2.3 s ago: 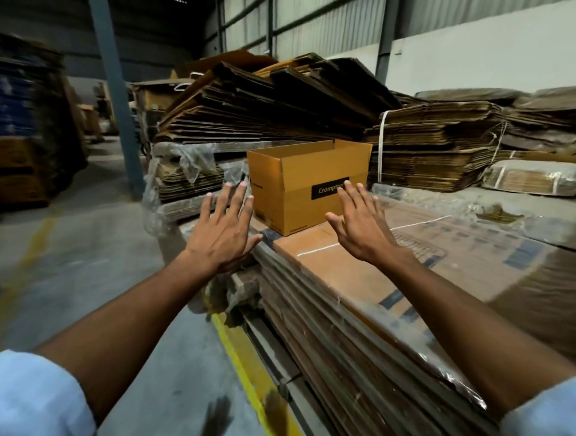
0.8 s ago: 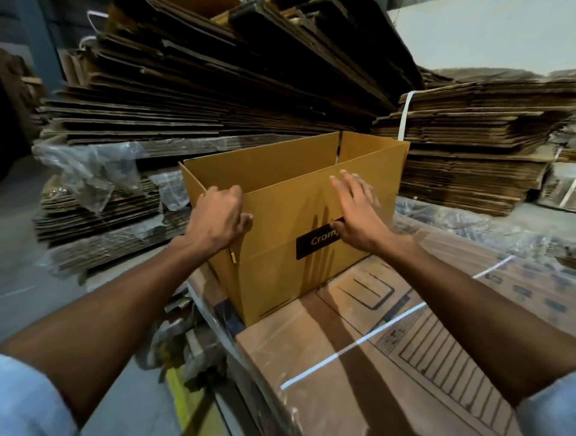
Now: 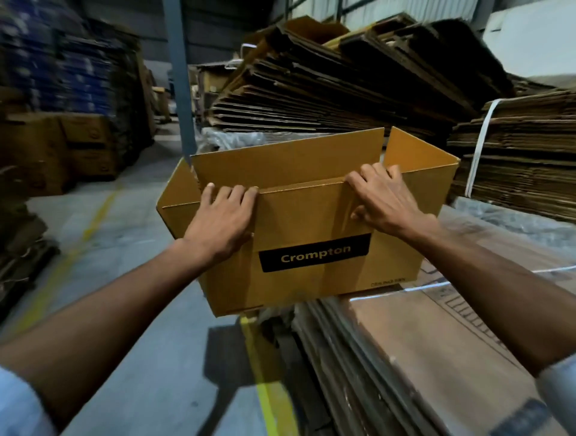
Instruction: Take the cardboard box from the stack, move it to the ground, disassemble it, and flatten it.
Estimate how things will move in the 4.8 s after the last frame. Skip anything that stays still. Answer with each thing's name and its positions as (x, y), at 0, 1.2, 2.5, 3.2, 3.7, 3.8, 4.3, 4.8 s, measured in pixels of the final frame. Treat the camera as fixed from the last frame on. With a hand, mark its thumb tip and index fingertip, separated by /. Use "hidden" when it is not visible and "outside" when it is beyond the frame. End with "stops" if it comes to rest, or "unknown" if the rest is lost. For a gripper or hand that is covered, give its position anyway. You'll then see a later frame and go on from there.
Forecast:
brown Crompton cardboard box: (306, 225) outside outside outside outside outside outside outside
right hand: (356, 214)/(351, 180) outside outside outside outside outside outside outside

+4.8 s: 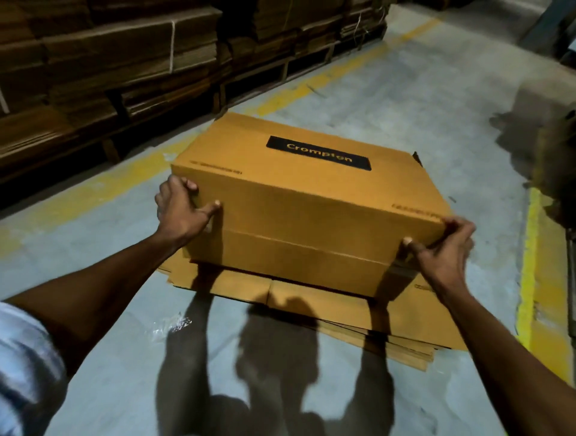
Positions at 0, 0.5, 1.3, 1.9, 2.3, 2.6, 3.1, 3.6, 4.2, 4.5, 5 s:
brown Crompton cardboard box: (308, 207) (322, 201) (328, 191) (325, 188) (326, 189) (331, 192) (328, 189) (328, 242) (316, 213) (323, 209) (325, 206)
left hand: (217, 201)/(191, 188) (230, 149)/(192, 125) (202, 162)/(184, 154) (203, 156)/(187, 147) (209, 165)/(199, 132) (217, 164)/(188, 123) (212, 161)/(199, 118) (200, 214)/(186, 195) (253, 202)/(227, 159) (255, 185)/(234, 144) (253, 185)/(239, 144)
right hand: (406, 238)/(444, 223) (433, 175)/(452, 173) (288, 215)/(306, 177) (286, 211)/(302, 174) (288, 213)/(305, 175) (286, 218)/(303, 180) (279, 215)/(291, 186) (228, 228)/(236, 220) (253, 245)/(268, 223) (259, 228)/(272, 213) (259, 218)/(270, 210)

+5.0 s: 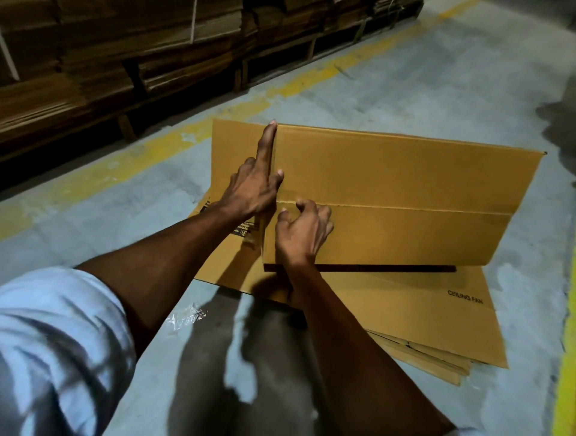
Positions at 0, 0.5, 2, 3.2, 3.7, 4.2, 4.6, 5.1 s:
brown Crompton cardboard box: (367, 198) (375, 196) (339, 184) (315, 184) (319, 182) (322, 187) stops
left hand: (283, 170)/(271, 121) (299, 162)/(284, 120) (264, 147)/(223, 117) (370, 247)/(375, 196) (370, 241)/(375, 194) (370, 244)/(377, 197) (366, 245)/(375, 197) (362, 245)/(377, 199)
right hand: (289, 208)/(300, 200) (275, 222)/(290, 209) (436, 206)/(456, 201) (439, 217)/(432, 201) (492, 221)/(483, 220) (439, 238)/(438, 231) (470, 236)/(462, 233) (444, 197)/(470, 190)

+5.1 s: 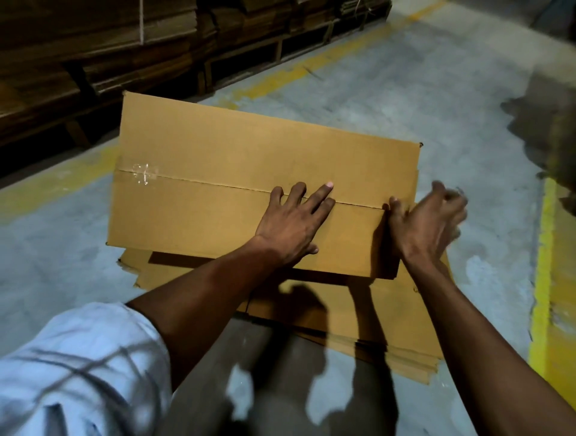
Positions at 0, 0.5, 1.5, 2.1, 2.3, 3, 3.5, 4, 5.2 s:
brown Crompton cardboard box: (265, 187) (265, 191) (255, 206) (251, 206) (249, 206) (254, 204) (263, 205) (269, 201) (264, 197)
left hand: (314, 246)/(327, 196) (230, 209)/(220, 178) (141, 210)/(121, 167) (139, 203)/(113, 179) (135, 196)/(113, 180) (74, 184)/(71, 177) (112, 188)/(101, 184) (102, 190)/(97, 183) (83, 171)/(88, 167)
right hand: (391, 192)/(418, 183) (277, 185)/(293, 157) (140, 203)/(159, 183) (132, 179)/(134, 186) (131, 181)/(130, 195) (150, 199)/(154, 182) (166, 213)/(153, 191) (175, 216)/(154, 193) (170, 213)/(168, 185)

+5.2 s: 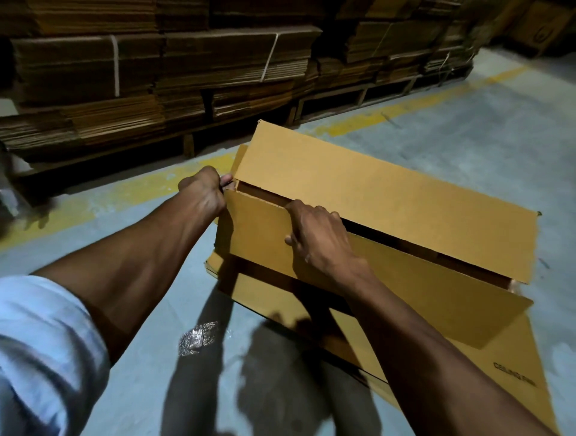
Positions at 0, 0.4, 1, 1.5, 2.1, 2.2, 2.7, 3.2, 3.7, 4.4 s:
brown Crompton cardboard box: (371, 236) (377, 236) (378, 236) (384, 245) (419, 229) (421, 237) (415, 246) (429, 234) (421, 245) (380, 283)
left hand: (215, 182)/(219, 179) (233, 186)/(226, 181) (312, 205)/(294, 210) (305, 185)/(297, 161) (281, 148)/(292, 107) (288, 153)/(304, 117) (324, 225)/(314, 187) (327, 207)/(345, 198) (323, 247)/(342, 237) (298, 309)/(315, 292)
right hand: (287, 233)/(291, 209) (291, 238)/(322, 191) (304, 230)/(334, 182) (423, 247)/(438, 238) outside outside outside (556, 276)/(560, 272) (501, 310)/(506, 314) (444, 376)/(445, 379)

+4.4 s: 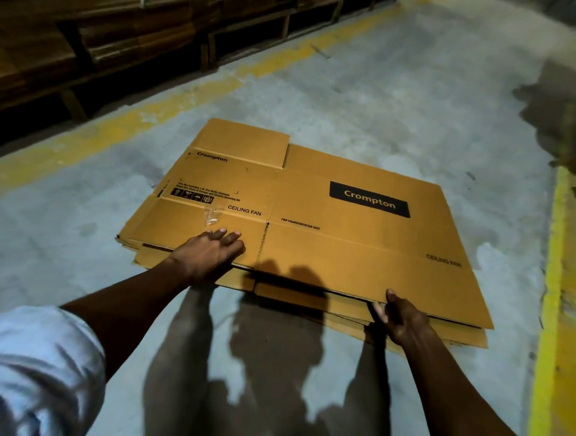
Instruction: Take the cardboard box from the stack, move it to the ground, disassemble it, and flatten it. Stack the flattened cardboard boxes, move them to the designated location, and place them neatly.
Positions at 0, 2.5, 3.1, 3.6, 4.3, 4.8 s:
brown Crompton cardboard box: (311, 220) (369, 104) (361, 93) (363, 100) (365, 101) (364, 109)
stack of flattened cardboard boxes: (306, 270) (368, 122) (355, 113) (358, 119) (363, 107) (366, 115)
left hand: (226, 264)/(243, 243) (332, 133)/(351, 111) (331, 102)/(353, 84) (279, 112)/(314, 39) (281, 109)/(325, 38) (289, 100)/(309, 70)
right hand: (381, 294)/(382, 296) (451, 134)/(436, 157) (411, 151)/(427, 78) (433, 164)/(423, 126) (447, 149)/(424, 129) (415, 179)/(436, 107)

